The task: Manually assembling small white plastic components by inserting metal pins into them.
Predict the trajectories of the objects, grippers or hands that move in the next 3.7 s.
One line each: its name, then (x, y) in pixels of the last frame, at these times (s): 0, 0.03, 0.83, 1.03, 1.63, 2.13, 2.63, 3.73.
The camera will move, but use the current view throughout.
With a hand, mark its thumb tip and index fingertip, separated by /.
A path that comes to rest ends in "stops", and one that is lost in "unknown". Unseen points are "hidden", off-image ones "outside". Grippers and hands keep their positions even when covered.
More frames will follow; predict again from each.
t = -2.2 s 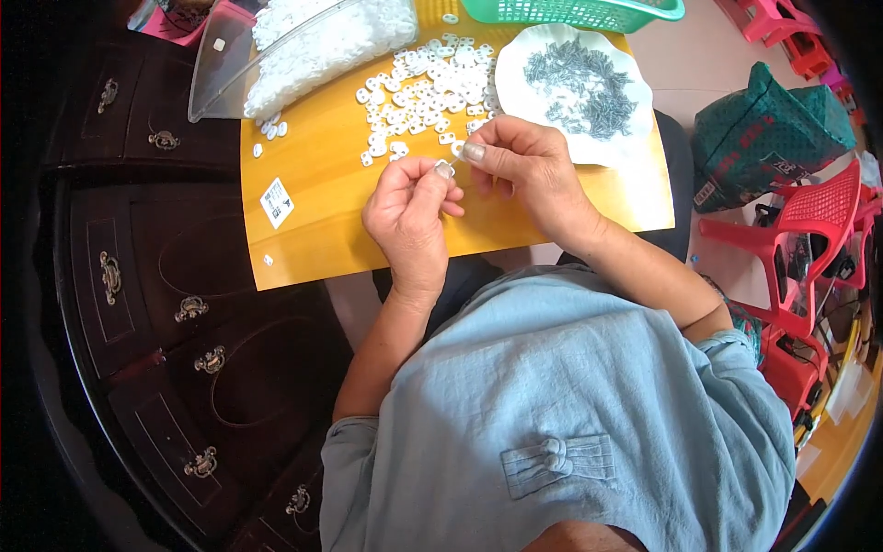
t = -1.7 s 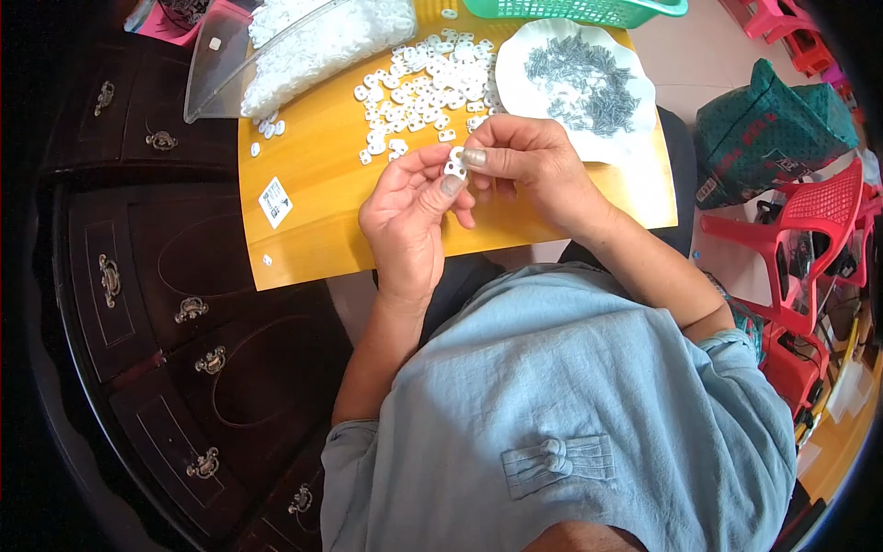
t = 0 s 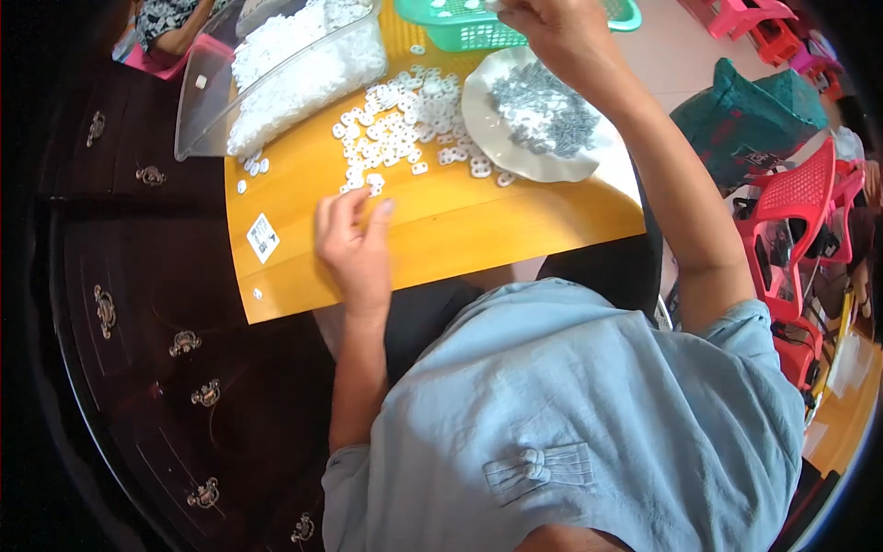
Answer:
white oval plastic piece: hidden hidden hidden hidden hidden (520, 127) (490, 138) hidden
small metal pin: hidden hidden hidden hidden hidden (524, 125) (497, 137) hidden
left hand: (394, 207)/(373, 193) (382, 206)/(361, 192) (365, 200)/(358, 198) (370, 203)/(363, 204) (410, 190)/(409, 184) (509, 132)/(509, 131) (486, 136)/(491, 136) (373, 359)/(381, 322)
right hand: (506, 20)/(510, 15) (516, 16)/(520, 11) (536, 127)/(532, 119) (529, 129)/(527, 121) (537, 123)/(535, 115) (536, 129)/(538, 118) (508, 141)/(504, 135) (522, 132)/(520, 123)

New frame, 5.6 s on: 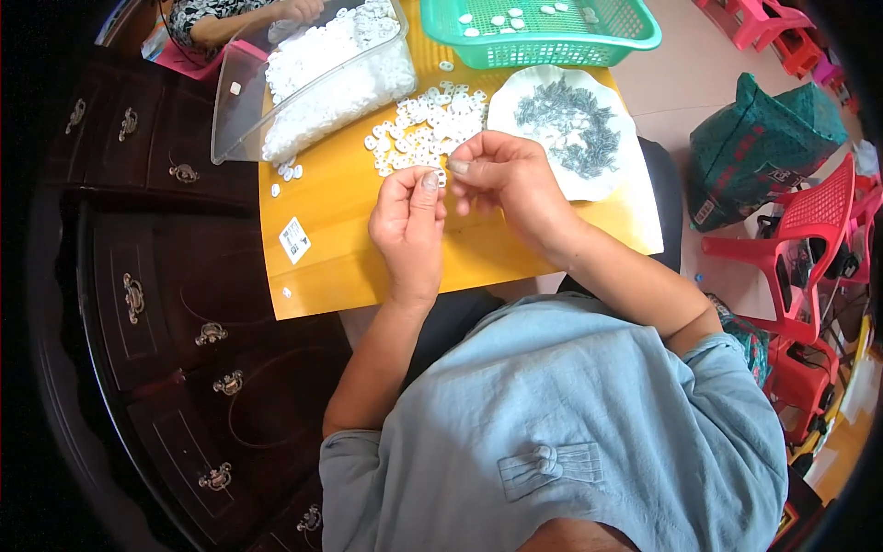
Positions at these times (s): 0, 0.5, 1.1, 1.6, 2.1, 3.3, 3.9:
white oval plastic piece: (439, 178) (440, 186) (449, 194) (437, 191) (440, 198) (389, 223) (406, 225)
small metal pin: (447, 164) (449, 178) hidden hidden hidden (397, 218) hidden
left hand: (431, 179)/(436, 179) (443, 193)/(443, 198) (452, 200)/(450, 196) (437, 199)/(439, 194) (431, 199)/(434, 197) (387, 225)/(388, 224) (406, 228)/(406, 229)
right hand: (460, 164)/(460, 170) (462, 175)/(460, 179) (458, 179)/(457, 180) (453, 187)/(451, 184) (466, 189)/(467, 188) (433, 165)/(424, 160) (381, 137)/(380, 132)

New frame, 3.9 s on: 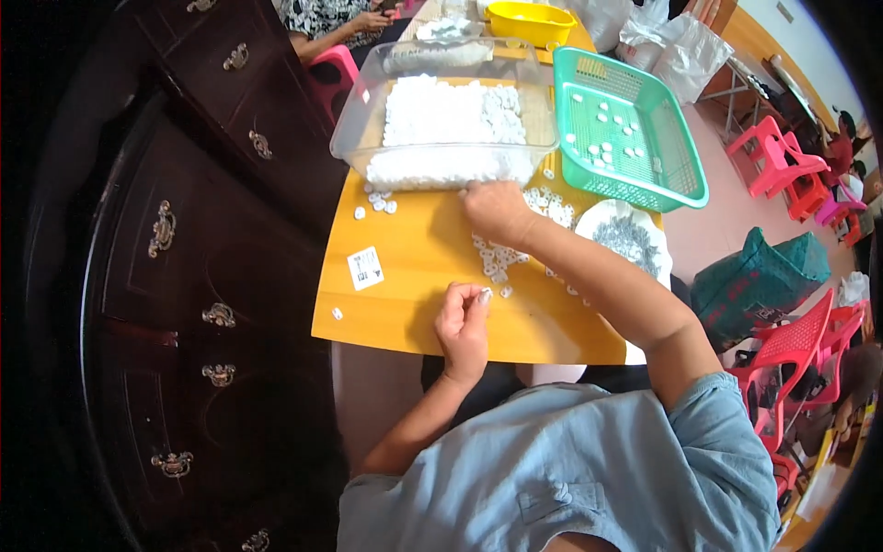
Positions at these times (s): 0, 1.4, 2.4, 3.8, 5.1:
white oval plastic piece: (486, 293) (482, 287) (526, 294) (505, 295) (520, 250)
left hand: (485, 295)/(484, 295) (479, 289)/(480, 287) (519, 293)/(519, 291) (501, 297)/(502, 299) (513, 250)/(520, 251)
right hand: (474, 209)/(473, 204) (459, 234)/(463, 226) (549, 297)/(549, 286) (542, 300)/(541, 290) (527, 310)/(524, 302)

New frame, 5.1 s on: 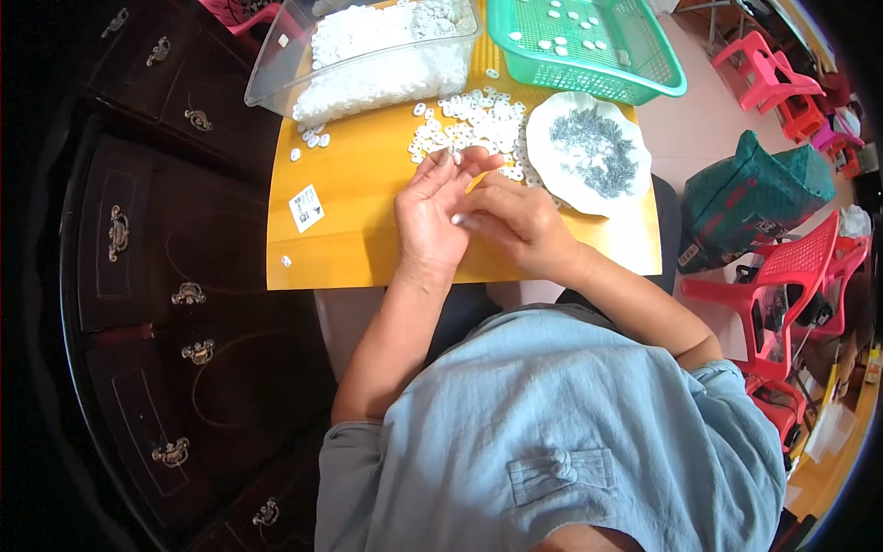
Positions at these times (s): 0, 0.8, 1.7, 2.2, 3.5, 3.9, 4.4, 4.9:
white oval plastic piece: (457, 156) (469, 155) (482, 185) (484, 188) (501, 218) (503, 218) (507, 170) hidden
white oval plastic piece: (457, 218) (466, 213) (502, 171) (500, 174) (502, 206) (504, 213) (508, 168) hidden
left hand: (448, 157)/(457, 157) (458, 153)/(467, 154) (473, 184)/(473, 181) (474, 187)/(475, 185) (509, 228)/(499, 194) (520, 227)/(503, 203) (499, 217)/(479, 192) (455, 199)/(443, 188)
right hand: (474, 223)/(467, 214) (471, 225)/(468, 213) (514, 177)/(508, 179) (510, 177)/(507, 181) (514, 203)/(511, 212) (514, 209)/(514, 220) (521, 172)/(519, 168) (610, 95)/(609, 82)

